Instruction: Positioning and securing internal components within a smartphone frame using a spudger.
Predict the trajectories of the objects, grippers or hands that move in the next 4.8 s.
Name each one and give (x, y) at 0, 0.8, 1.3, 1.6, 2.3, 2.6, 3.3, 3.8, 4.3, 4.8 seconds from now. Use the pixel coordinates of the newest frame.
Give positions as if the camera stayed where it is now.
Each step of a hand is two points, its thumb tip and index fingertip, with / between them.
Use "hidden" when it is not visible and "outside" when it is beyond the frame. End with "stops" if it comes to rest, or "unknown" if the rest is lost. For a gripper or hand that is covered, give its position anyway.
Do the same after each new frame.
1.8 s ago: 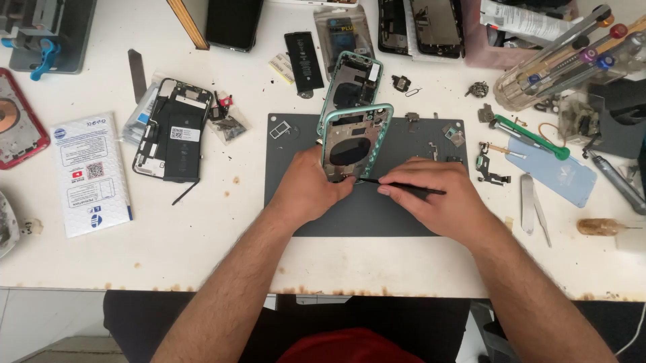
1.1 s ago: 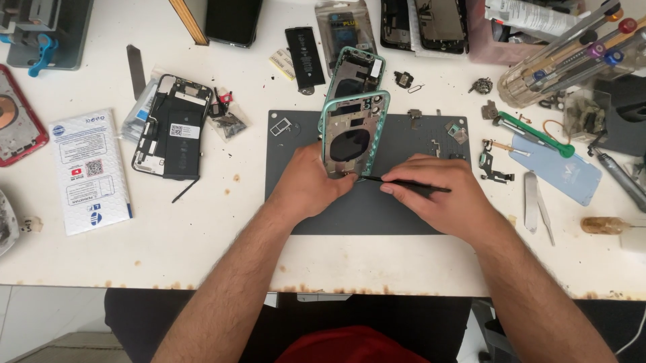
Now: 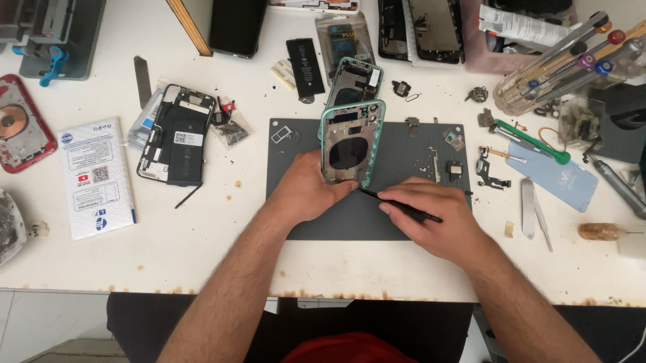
black tweezers: (402, 206) (421, 199) (424, 200) (424, 200) (412, 209) (405, 210) (401, 208) (401, 209) (408, 207) (406, 207)
left hand: (353, 185)/(352, 170) (357, 185)/(353, 161) (352, 187)/(348, 158) (350, 185)/(344, 157) (332, 183)/(332, 151) (341, 179)/(340, 145) (346, 180)/(344, 144) (342, 182)/(328, 148) (347, 186)/(329, 138) (352, 184)/(336, 137)
right hand: (385, 206)/(376, 197) (396, 194)/(394, 187) (401, 194)/(398, 187) (400, 195)/(397, 188) (388, 201)/(384, 196) (382, 203)/(376, 197) stops

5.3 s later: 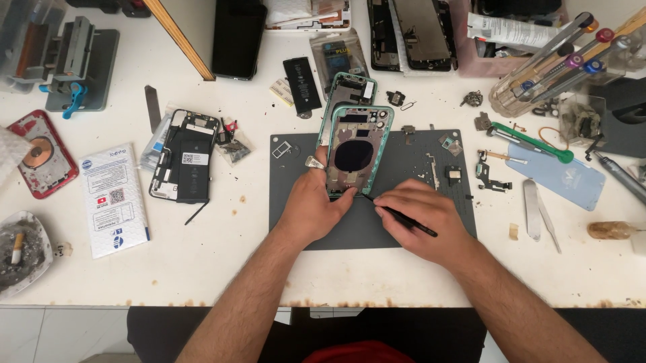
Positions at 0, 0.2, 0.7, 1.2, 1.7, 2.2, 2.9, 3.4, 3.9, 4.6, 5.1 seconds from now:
empty mint-green phone frame: (357, 151) (357, 152) (357, 151) (357, 151) (349, 144) (341, 126) (366, 138) (378, 145) (402, 161) (404, 158) (394, 153)
black tweezers: (400, 215) (399, 217) (399, 216) (400, 215) (419, 209) (452, 215) (447, 240) (454, 246) (458, 246) (453, 245) (443, 243)
left hand: (352, 192)/(333, 151) (350, 192)/(333, 151) (350, 193)/(329, 147) (344, 195)/(329, 153) (340, 190)/(333, 154) (344, 195)/(331, 134) (353, 222)/(331, 148) (353, 229)/(341, 160) (354, 235)/(348, 177) (359, 234)/(361, 173) (356, 229)/(344, 161)
right hand: (378, 209)/(371, 205) (377, 208)/(368, 206) (379, 208)/(370, 206) (380, 207)/(371, 205) (390, 201)/(389, 194) (389, 226)/(433, 233) (389, 240)/(435, 259) (396, 241)/(442, 267) (401, 247)/(446, 268) (404, 247)/(443, 269) (402, 247)/(426, 263)

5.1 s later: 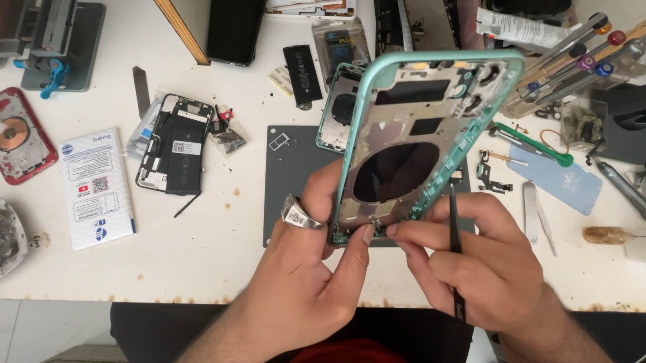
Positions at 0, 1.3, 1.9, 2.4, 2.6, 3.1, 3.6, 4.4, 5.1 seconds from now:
empty mint-green phone frame: (409, 151) (385, 143) (387, 146) (388, 147) (390, 148) (397, 150) (394, 150) (406, 163) (411, 169)
left hand: (365, 231)/(354, 158) (365, 227)/(352, 157) (370, 229)/(352, 153) (370, 228)/(355, 157) (367, 227)/(356, 157) (355, 238)/(361, 162) (358, 231)/(359, 160) (361, 239)/(364, 167) (367, 236)/(364, 173)
right hand: (411, 251)/(437, 269) (396, 244)/(449, 268) (397, 243)/(448, 258) (392, 239)/(446, 267) (390, 243)/(444, 266) (393, 244)/(445, 267) (397, 243)/(441, 268) (392, 248)/(431, 271) (401, 259)/(448, 280)

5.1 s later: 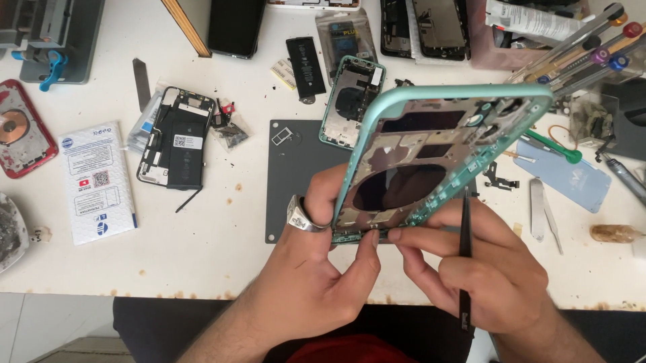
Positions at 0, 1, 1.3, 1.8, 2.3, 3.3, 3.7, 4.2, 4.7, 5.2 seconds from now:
empty mint-green phone frame: (419, 165) (410, 155) (404, 150) (392, 142) (387, 140) (359, 124) stops
black tweezers: (465, 257) (456, 253) (448, 238) (451, 234) (438, 235) (411, 188) (401, 193) (393, 200) (400, 191) (397, 191)
left hand: (373, 234)/(370, 170) (360, 235)/(366, 159) (357, 227)/(363, 162) (355, 223)/(360, 152) (352, 220)/(354, 154) (346, 185)/(351, 130) (345, 188)/(347, 127) (346, 177)/(343, 127) (346, 177)/(341, 128) (339, 174)/(338, 127)
right hand: (407, 258)/(455, 281) (392, 249)/(449, 271) (392, 233)/(445, 259) (390, 231)/(441, 253) (383, 230)/(435, 257) (381, 184)/(398, 209) (375, 189)/(390, 215) (370, 191)/(381, 216) (370, 188)/(388, 210) (365, 188)/(383, 208)

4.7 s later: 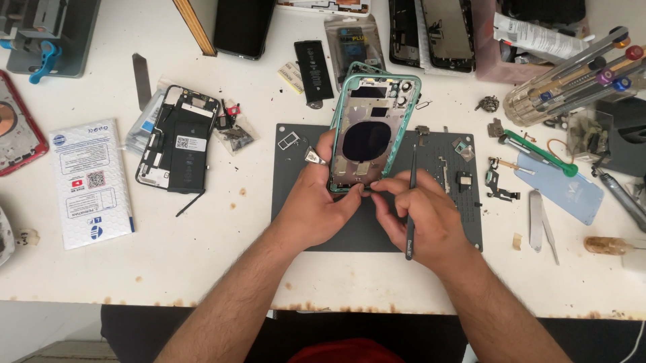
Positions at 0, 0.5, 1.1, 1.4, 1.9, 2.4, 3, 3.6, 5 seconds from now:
empty mint-green phone frame: (370, 134) (373, 137) (372, 136) (370, 133) (370, 132) (369, 136) (372, 136) (317, 108) (347, 119)
black tweezers: (412, 202) (409, 202) (408, 204) (444, 187) (410, 203) (427, 210) (415, 212) (474, 161) hidden
left hand: (356, 185)/(354, 135) (349, 182)/(351, 134) (357, 186)/(353, 135) (356, 186)/(352, 135) (356, 184)/(350, 135) (360, 191)/(349, 140) (362, 194)/(352, 139) (334, 168)/(299, 112) (353, 185)/(314, 116)
right hand: (380, 197)/(400, 220) (376, 197)/(395, 218) (376, 196)/(397, 219) (395, 189)/(431, 197) (379, 197)/(397, 222) (383, 199)/(409, 228) (387, 199)/(402, 231) (446, 167)/(458, 160) (442, 202)/(448, 180)

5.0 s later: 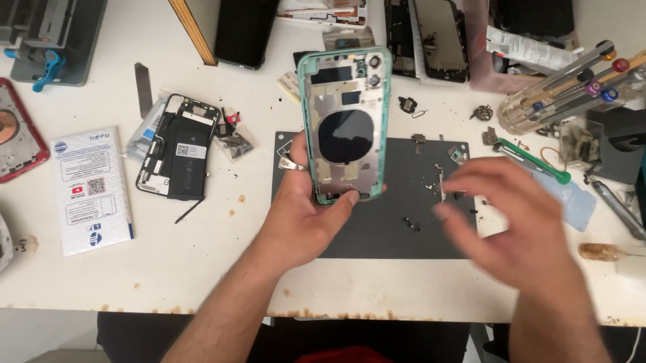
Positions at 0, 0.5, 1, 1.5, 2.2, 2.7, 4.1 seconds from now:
empty mint-green phone frame: (345, 127) (374, 133) (402, 149) (402, 145) (402, 145) (396, 142) (393, 139)
left hand: (351, 192)/(313, 124) (358, 211)/(342, 133) (365, 240)/(362, 152) (369, 241)/(361, 149) (370, 241)/(368, 151) (369, 231)/(362, 144) (366, 230)/(361, 138)
right hand: (438, 208)/(443, 186) (387, 215)/(387, 203) (400, 229)/(403, 224) (399, 232)/(405, 227) (392, 237)/(399, 227) (391, 228)/(393, 216) (390, 231)/(394, 216)

